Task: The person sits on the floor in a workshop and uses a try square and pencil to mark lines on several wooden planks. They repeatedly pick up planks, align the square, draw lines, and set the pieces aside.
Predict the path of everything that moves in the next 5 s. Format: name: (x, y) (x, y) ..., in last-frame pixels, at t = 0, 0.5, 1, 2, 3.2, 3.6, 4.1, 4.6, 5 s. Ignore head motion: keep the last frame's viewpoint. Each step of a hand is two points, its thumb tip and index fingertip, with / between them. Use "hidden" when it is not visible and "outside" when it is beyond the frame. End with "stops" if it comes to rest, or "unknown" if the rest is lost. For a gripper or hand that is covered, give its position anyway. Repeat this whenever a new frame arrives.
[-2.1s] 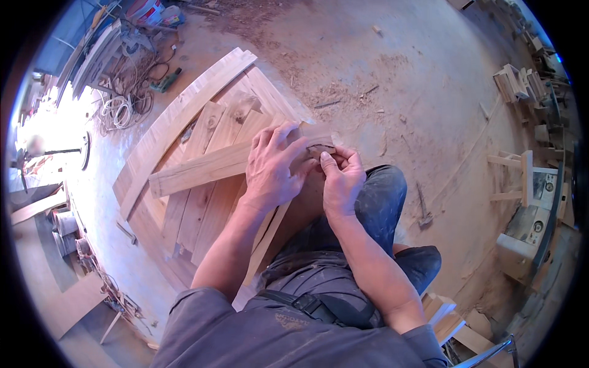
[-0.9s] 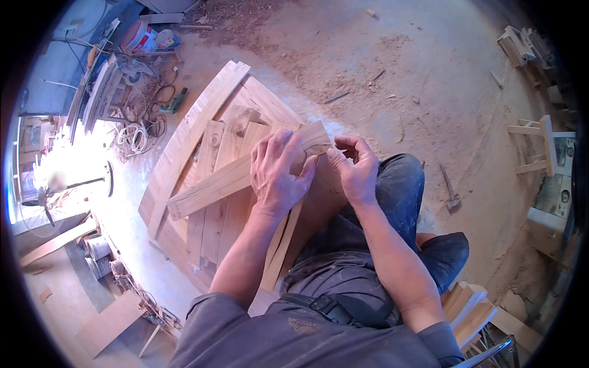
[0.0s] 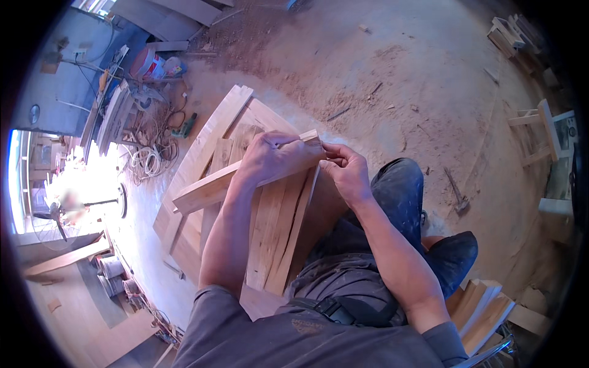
wooden plank with a chipped corner: (241, 173) (243, 170) (249, 184) (254, 186) stops
small broken wood chip: (318, 153) (319, 152) (317, 168) (320, 173) (352, 204) (371, 209) (373, 215) (372, 216) (370, 218)
left hand: (299, 144)/(298, 139) (298, 141)/(297, 138) (306, 174)/(304, 164) (309, 178)/(298, 157) (339, 203)/(352, 199) (361, 213)/(371, 216) (365, 215)/(374, 222) (364, 217)/(376, 219) (360, 224)/(376, 218)
right hand: (321, 162)/(321, 145) (327, 161)/(321, 136) (323, 171)/(323, 155) (328, 179)/(335, 177) (361, 202)/(359, 190) (374, 210)/(370, 199) (380, 215)/(377, 206) stops

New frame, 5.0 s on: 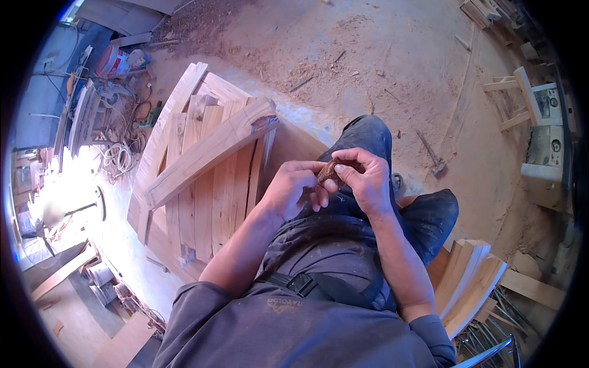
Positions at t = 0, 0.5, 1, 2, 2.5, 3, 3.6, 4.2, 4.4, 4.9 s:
small broken wood chip: (328, 171) (327, 170) (324, 170) (321, 173) (317, 165) (300, 153) (273, 123) (272, 125) (273, 125) hidden
left hand: (318, 179)/(335, 171) (316, 181)/(332, 170) (322, 172)/(331, 173) (314, 183)/(324, 168) (302, 174)/(301, 162) (278, 161)/(278, 148) (266, 134)/(259, 126) (266, 134)/(258, 122) (265, 131)/(250, 105) (261, 127)/(241, 98)
right hand: (337, 166)/(333, 158) (334, 166)/(330, 158) (330, 168)/(328, 162) (329, 170)/(325, 168) (326, 164)/(325, 163) (311, 148)/(309, 145) (283, 115)/(284, 119) (282, 120)/(286, 119) (282, 120)/(281, 113) (300, 132)/(303, 122)

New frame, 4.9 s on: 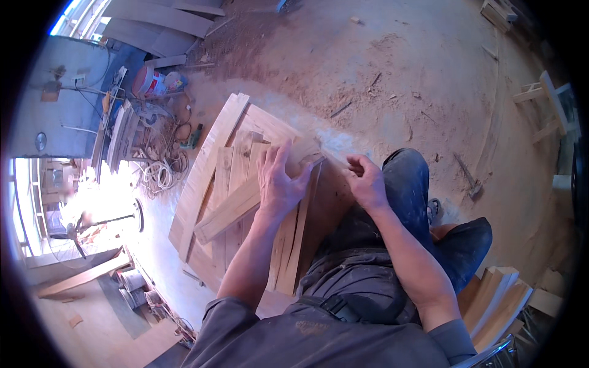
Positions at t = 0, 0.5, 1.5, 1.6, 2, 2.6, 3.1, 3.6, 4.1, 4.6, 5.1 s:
wooden plank with a chipped corner: (250, 194) (255, 182) (223, 284) (225, 288) (232, 291) hidden hidden hidden hidden hidden hidden
curved wooden plank with a tenon: (504, 315) (504, 315) (504, 315) (504, 315) (504, 315) (504, 315) (504, 315) (502, 322) (501, 258) (481, 172) (485, 253)
left hand: (307, 167)/(288, 139) (272, 201)/(250, 170) (228, 289)/(212, 293) (231, 292)/(215, 297) (233, 294)/(217, 298) (269, 188)/(266, 177) (405, 239)/(405, 236) (449, 240)/(447, 238) (493, 292)/(492, 275) (490, 223)/(492, 204) (476, 277)/(482, 257)
right hand: (344, 170)/(347, 160) (367, 183)/(366, 172) (380, 192)/(374, 182) (381, 192)/(375, 182) (380, 198)/(375, 187) (471, 257)/(477, 251) (447, 347)/(453, 348) (466, 349)/(475, 352) (459, 309)/(464, 306) (388, 346)/(386, 350) (389, 341)/(393, 342)

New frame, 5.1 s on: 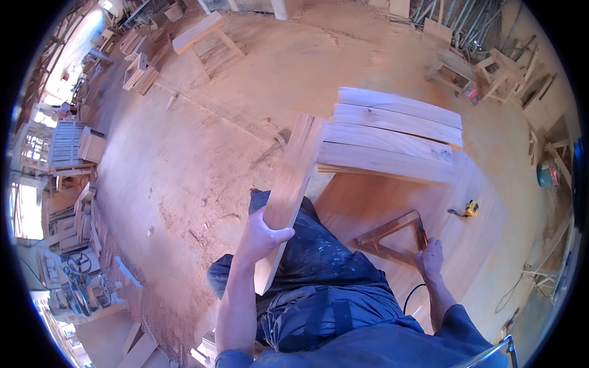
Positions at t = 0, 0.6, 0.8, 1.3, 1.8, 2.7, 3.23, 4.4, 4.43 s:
curved wooden plank with a tenon: (287, 195) (292, 206) (291, 206) (290, 204) (295, 195) (294, 195) stops
triangular try square: (399, 239) (393, 242) (389, 242) (382, 244) (375, 244) (319, 203) (313, 205) stops
red carpenter's pencil: hidden (422, 237) (423, 240) (415, 243) (403, 237) (353, 173) (422, 156) (414, 169) (416, 169)
left hand: (292, 231)/(282, 212) (289, 220)/(272, 196) (264, 220)/(256, 205) (284, 230)/(264, 201) (289, 232)/(265, 202) (282, 203)/(269, 186) (273, 202)/(268, 190) (281, 207)/(267, 193) (281, 207)/(267, 193)
right hand: (425, 251)/(428, 245) (427, 248)/(429, 246) (427, 248)/(429, 246) (416, 250)/(420, 242) (400, 247)/(406, 238) (338, 187)/(340, 183) (403, 171)/(401, 163) (404, 198)/(391, 169) (408, 198)/(392, 170)

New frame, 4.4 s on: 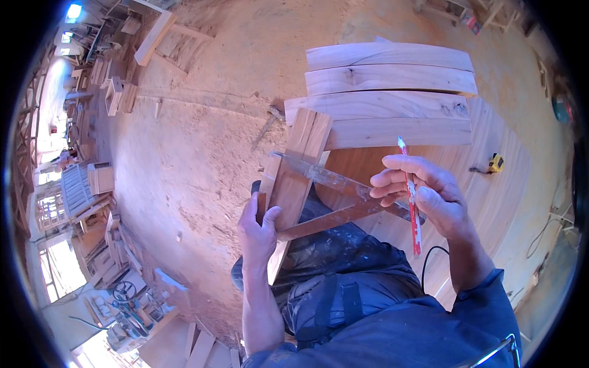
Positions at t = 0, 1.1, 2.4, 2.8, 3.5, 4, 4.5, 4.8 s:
red carpenter's pencil: (411, 195) (354, 165) (371, 185) (398, 177) (405, 165) (396, 161) (389, 164) (387, 164)
left hand: (276, 208)/(259, 194) (276, 207)/(261, 194) (274, 209)/(262, 196) (270, 214)/(255, 199) (273, 200)/(259, 186) stops
right hand: (412, 199)/(388, 158) (334, 176)/(327, 164) (363, 191)/(360, 184) (387, 183)/(385, 172) (400, 176)/(394, 166) (396, 171)/(389, 153) (390, 177)/(381, 157) (390, 177)/(381, 157)

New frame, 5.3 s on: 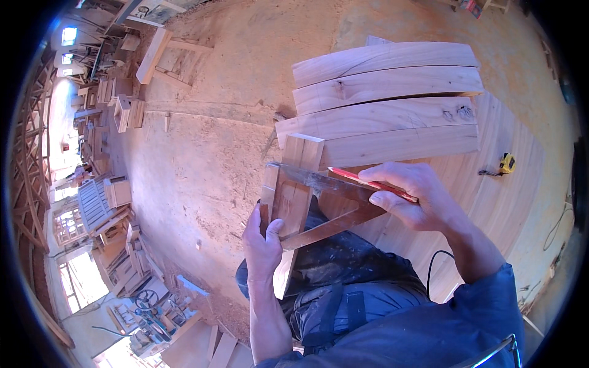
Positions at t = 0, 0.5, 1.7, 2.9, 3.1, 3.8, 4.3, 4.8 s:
triangular try square: (310, 205) (313, 203) (308, 217) (308, 219) (309, 218) (312, 215) (308, 219) (403, 144)
red carpenter's pencil: (373, 184) (319, 162) (393, 189) (387, 190) (384, 192) (322, 185) (356, 197) (464, 181)
left hand: (277, 221)/(263, 205) (278, 220)/(264, 204) (276, 231)/(262, 218) (276, 235)/(260, 220) (277, 235)/(261, 219) (278, 234)/(263, 219) (279, 234)/(261, 219) (308, 237)/(276, 219)
right hand: (376, 199)/(364, 179) (318, 174)/(305, 162) (389, 198)/(383, 183) (386, 199)/(379, 183) (384, 201)/(375, 185) (320, 198)/(313, 187) (352, 215)/(346, 200) (452, 177)/(447, 169)

